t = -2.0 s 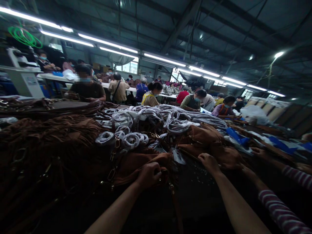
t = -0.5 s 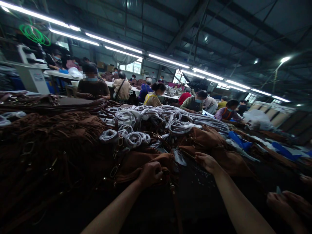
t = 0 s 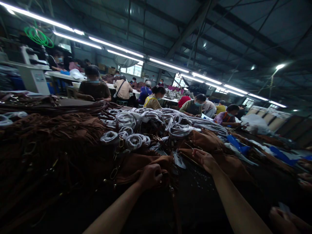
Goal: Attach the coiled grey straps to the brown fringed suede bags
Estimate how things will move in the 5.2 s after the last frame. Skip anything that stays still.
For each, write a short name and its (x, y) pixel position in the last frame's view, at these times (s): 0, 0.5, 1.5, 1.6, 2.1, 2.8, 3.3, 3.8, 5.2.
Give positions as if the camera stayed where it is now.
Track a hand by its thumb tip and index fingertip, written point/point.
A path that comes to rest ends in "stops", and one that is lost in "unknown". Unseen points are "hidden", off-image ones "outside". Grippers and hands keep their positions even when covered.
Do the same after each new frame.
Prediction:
brown fringed suede bag: (144, 169) (142, 170) (144, 171) (144, 170) (143, 169) (144, 170) (146, 170) (145, 168) (150, 171)
coiled grey strap: (135, 142) (135, 142) (135, 142) (135, 142) (135, 142) (135, 142) (135, 142) (135, 142) (136, 158)
left hand: (161, 175)/(160, 175) (161, 175)/(160, 174) (162, 180)/(163, 180) (163, 180)/(165, 177) (163, 179)/(164, 175) (160, 175)/(161, 176) (160, 173)/(161, 174) (161, 167)/(162, 169) (158, 159)/(155, 156)
right hand: (195, 154)/(194, 150) (189, 165)/(185, 160) (177, 178)/(176, 177) (162, 170)/(163, 172) (162, 167)/(164, 170) (170, 180)/(169, 181) (163, 178)/(161, 181) (164, 173)/(162, 171) (163, 166)/(161, 166)

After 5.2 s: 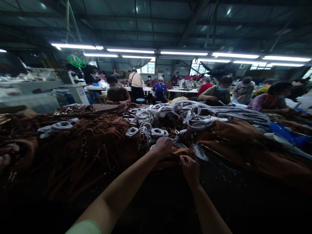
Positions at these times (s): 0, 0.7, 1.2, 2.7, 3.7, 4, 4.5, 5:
left hand: (176, 150)/(173, 148) (177, 155)/(181, 155) (182, 155)/(180, 157) (182, 155)/(182, 156) (184, 155)/(182, 158) (183, 155)/(182, 157) (180, 158)/(180, 153) (162, 151)/(162, 148)

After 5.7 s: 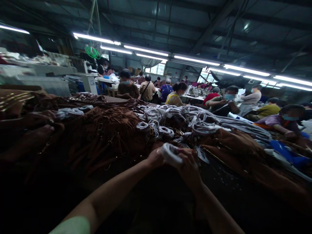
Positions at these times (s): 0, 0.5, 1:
brown fringed suede bag: (173, 165) (176, 156) (174, 156)
left hand: (168, 161)/(169, 154) (172, 149)/(173, 149) (151, 156)/(148, 158)
right hand: (179, 164)/(176, 157) (182, 163)/(179, 156) (168, 161)/(167, 165)

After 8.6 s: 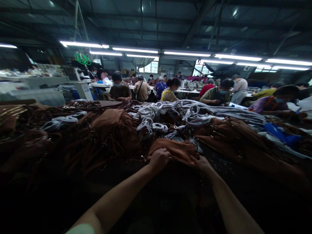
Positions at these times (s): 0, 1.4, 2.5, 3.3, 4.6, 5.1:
brown fringed suede bag: (173, 151) (167, 148) (165, 150) stops
left hand: (172, 159)/(170, 159) (185, 166)/(185, 164) (180, 158)/(179, 159) stops
right hand: (192, 155)/(192, 156) (185, 156)/(180, 151) (206, 153)/(208, 156) (215, 144)/(214, 145) (200, 144)/(199, 144) (196, 143)/(195, 142)

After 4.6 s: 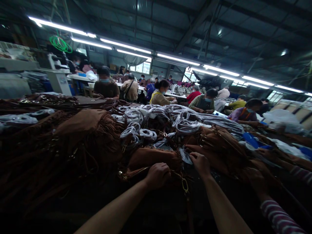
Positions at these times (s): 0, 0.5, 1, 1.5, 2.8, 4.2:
left hand: (170, 174)/(168, 175) (170, 174)/(168, 175) (169, 178)/(171, 176) (168, 178)/(170, 173) (161, 153)/(162, 155) (164, 157)/(165, 157)
right hand: (191, 155)/(190, 155) (186, 153)/(185, 152) (175, 178)/(173, 180) (172, 181)/(170, 184) (166, 163)/(165, 163) (169, 162)/(166, 162)

